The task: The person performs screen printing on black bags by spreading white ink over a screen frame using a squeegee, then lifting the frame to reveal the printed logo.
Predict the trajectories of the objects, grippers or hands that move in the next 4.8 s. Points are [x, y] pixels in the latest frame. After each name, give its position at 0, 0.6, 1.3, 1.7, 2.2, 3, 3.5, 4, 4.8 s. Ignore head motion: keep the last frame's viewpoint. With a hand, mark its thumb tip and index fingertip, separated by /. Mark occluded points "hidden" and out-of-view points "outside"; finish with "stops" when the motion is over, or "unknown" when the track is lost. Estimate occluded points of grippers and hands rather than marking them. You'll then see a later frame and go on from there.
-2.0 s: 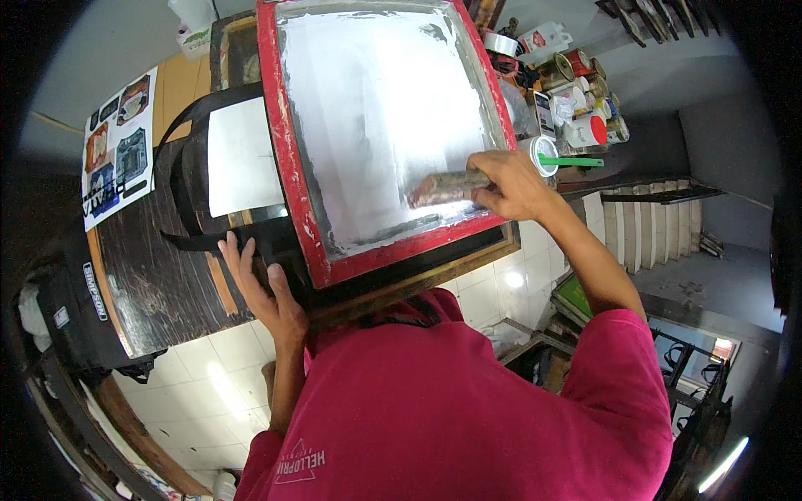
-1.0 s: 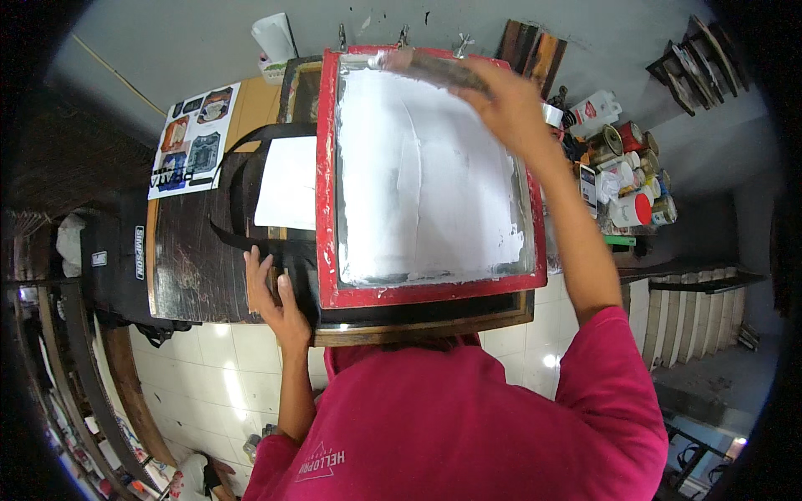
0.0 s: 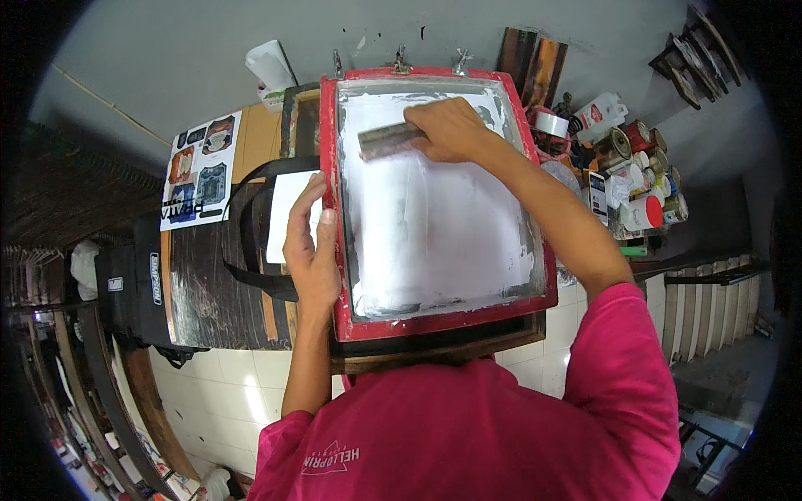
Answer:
wooden squeegee: [395, 138] [408, 130] [408, 140] [412, 186] [419, 279] [422, 276] [427, 239] [599, 103] hidden
red screen printing frame: [435, 203] [435, 203] [435, 203] [435, 203] [435, 203] [435, 203] [439, 203] [449, 169] hidden
black tote bag: [407, 343] [407, 343] [407, 343] [407, 343] [407, 343] [407, 343] [407, 343] [407, 343] [354, 252]
left hand: [328, 214]/[319, 185] [367, 155]/[356, 124] [387, 149]/[385, 132] [390, 197]/[388, 178] [388, 293]/[395, 273] [376, 337]/[328, 287] [375, 335]/[329, 294] [351, 289]/[139, 250] [284, 293]/[283, 299]
right hand: [418, 143]/[422, 125] [440, 135]/[438, 124] [440, 150]/[446, 138] [443, 193]/[450, 183] [454, 284]/[454, 272] [451, 285]/[460, 262] [447, 233]/[439, 224] [667, 97]/[641, 67] unknown

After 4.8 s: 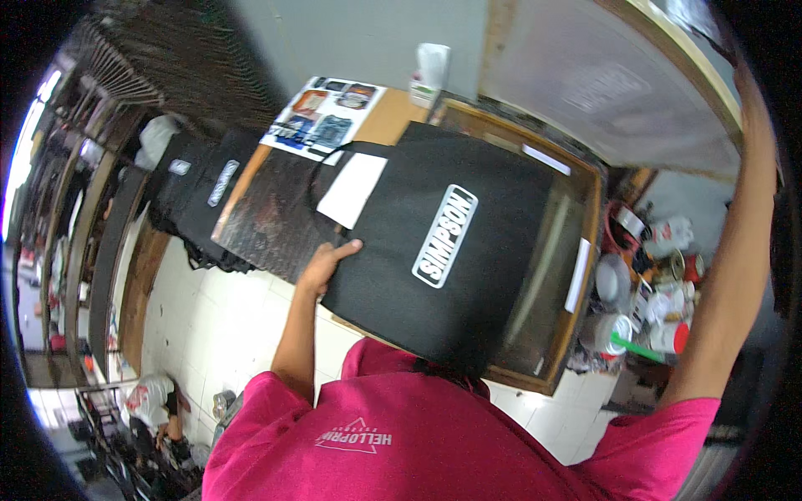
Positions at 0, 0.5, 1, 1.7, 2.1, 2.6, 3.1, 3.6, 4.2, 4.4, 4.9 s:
wooden squeegee: hidden hidden hidden [682, 253] [639, 290] [609, 306] [616, 299] [617, 304] [613, 308] [611, 307] [619, 300]
red screen printing frame: hidden hidden [610, 135] [516, 239] [535, 239] stops
black tote bag: [432, 244] [274, 200] [280, 211] stops
green-handled spatula: [634, 347] [634, 347] [634, 347] [634, 347] [634, 347] [625, 337] [653, 348] [644, 345] [634, 343] [642, 345] [654, 351]
left hand: [357, 243]/[346, 253] [230, 247]/[234, 243] [428, 217]/[441, 203] [422, 321]/[443, 322] [622, 285]/[638, 247] [605, 318]/[598, 304] [615, 308]/[608, 297] [614, 313]/[608, 301] [611, 318]/[604, 304] [610, 315]/[603, 300] [618, 303]/[613, 292]

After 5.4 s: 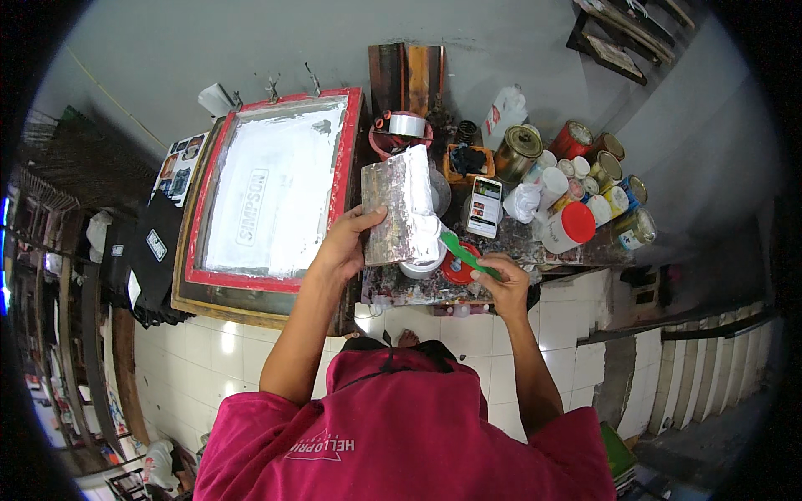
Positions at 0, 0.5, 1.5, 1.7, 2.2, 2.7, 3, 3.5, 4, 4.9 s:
wooden squeegee: [399, 208] [392, 211] [389, 202] [392, 203] [384, 202] [385, 205] [383, 208] [371, 253] [324, 260] [199, 244]
green-handled spatula: [460, 252] [476, 249] [490, 169] [485, 170] [470, 183] [467, 228] [463, 250] [482, 246] [413, 205] [268, 209]
left hand: [385, 208]/[392, 207] [378, 212]/[386, 209] [378, 211]/[372, 191] [380, 212]/[374, 191] [377, 214]/[368, 192] [380, 219]/[371, 197] [380, 222]/[369, 200] [372, 255]/[364, 237] [329, 272]/[313, 254] [201, 253]/[191, 242]
right hand: [475, 275]/[479, 263] [496, 274]/[496, 261] [526, 202]/[530, 198] [523, 197]/[529, 194] [511, 205]/[516, 196] [501, 243]/[506, 233] [501, 262]/[502, 252] [509, 267]/[516, 266] [450, 209]/[466, 213] [286, 220]/[296, 232]

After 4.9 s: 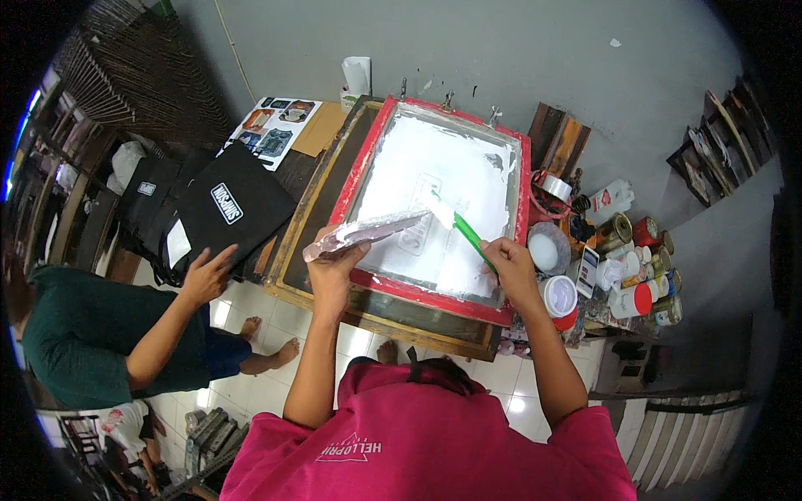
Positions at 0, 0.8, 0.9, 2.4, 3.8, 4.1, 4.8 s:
wooden squeegee: [366, 234] [351, 207] [352, 207] [360, 223] [389, 208] [382, 205] [374, 214]
green-handled spatula: [461, 225] [460, 239] [459, 241] [418, 222] [452, 235] [477, 235] [448, 251]
left hand: [367, 246]/[354, 227] [353, 229]/[346, 215] [355, 230]/[347, 216] [361, 249]/[355, 234] [360, 211]/[382, 199] [358, 212]/[369, 191] [371, 235]/[361, 203]
right hand: [483, 245]/[484, 259] [482, 269]/[486, 275] [482, 270]/[486, 275] [445, 254]/[445, 264] [463, 259]/[469, 250] [492, 262]/[495, 256] [472, 277]/[472, 285]

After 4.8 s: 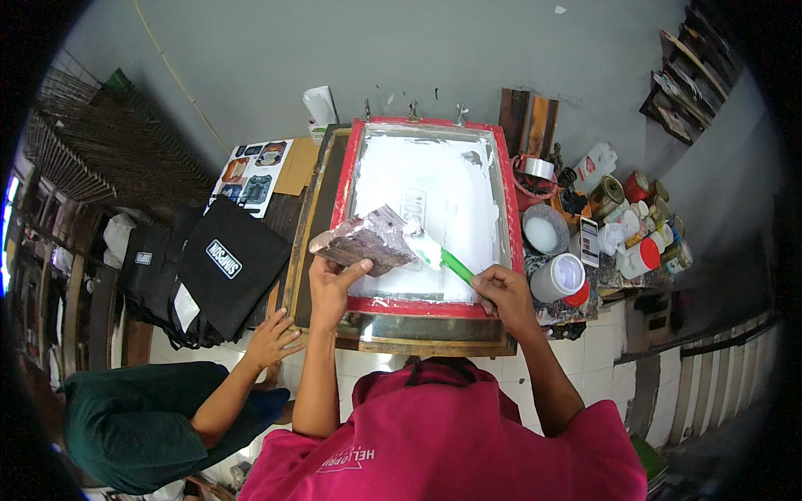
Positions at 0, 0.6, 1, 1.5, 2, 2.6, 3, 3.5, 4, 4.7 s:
wooden squeegee: [366, 243] [343, 226] [349, 227] [347, 233] [349, 234] [347, 241] [355, 238] stops
green-handled spatula: [447, 259] [607, 290] [592, 287] [604, 284] [596, 277] [609, 269] [487, 255] [467, 258] stops
metal screw clamp: [367, 110] [367, 110] [367, 110] [367, 110] [367, 110] [367, 110] [367, 110] [370, 111] [363, 115] [349, 115]
left hand: [368, 263]/[351, 234] [332, 230]/[327, 206] [340, 223]/[339, 203] [340, 225]/[334, 206] [340, 227]/[335, 208] [340, 230]/[325, 215] [350, 185]/[334, 170] [372, 110]/[362, 112] [364, 110]/[357, 111] [334, 100]/[321, 106]
right hand: [476, 280]/[478, 287] [616, 316]/[620, 310] [616, 303]/[614, 289] [634, 291]/[632, 278] [614, 272]/[614, 263] [636, 289]/[633, 284] [501, 288]/[501, 269] [482, 302]/[473, 287] [548, 313]/[541, 302] [578, 313]/[568, 309]

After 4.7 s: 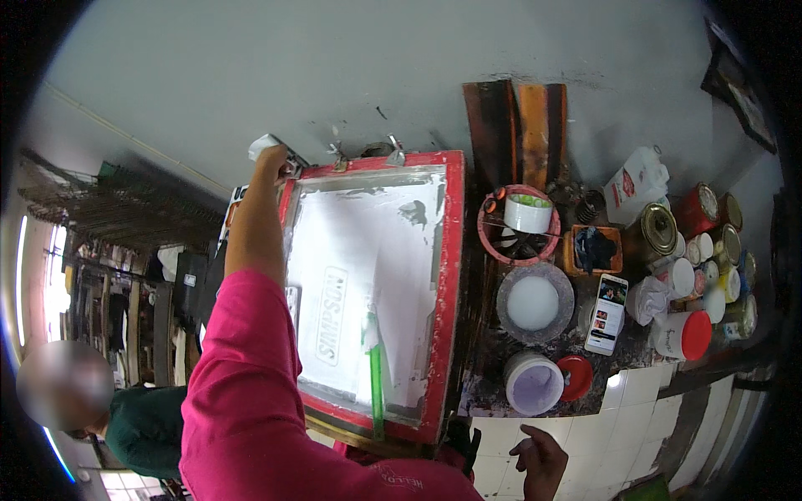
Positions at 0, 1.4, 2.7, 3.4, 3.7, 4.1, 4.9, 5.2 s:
metal screw clamp: [338, 157] [333, 167] [321, 167] [318, 162] stops
metal screw clamp: [396, 152] [396, 152] [396, 152] [377, 159] [373, 162] [378, 164] [371, 162] [371, 162]
dark flat scraper tool: hidden hidden hidden hidden hidden hidden [543, 199] [576, 227]
left hand: [266, 155]/[260, 162] [340, 155]/[337, 157] [324, 133]/[314, 141] [377, 148]/[381, 137] [376, 152]/[368, 150] [386, 129]/[381, 162] [376, 126]/[358, 147] [386, 133]/[372, 147]
right hand: [529, 443]/[525, 428] [450, 413]/[453, 393] [558, 439]/[558, 428] [549, 444]/[551, 432] [556, 438]/[560, 426] [540, 249]/[542, 231] [595, 229]/[597, 220] [611, 221]/[600, 222]

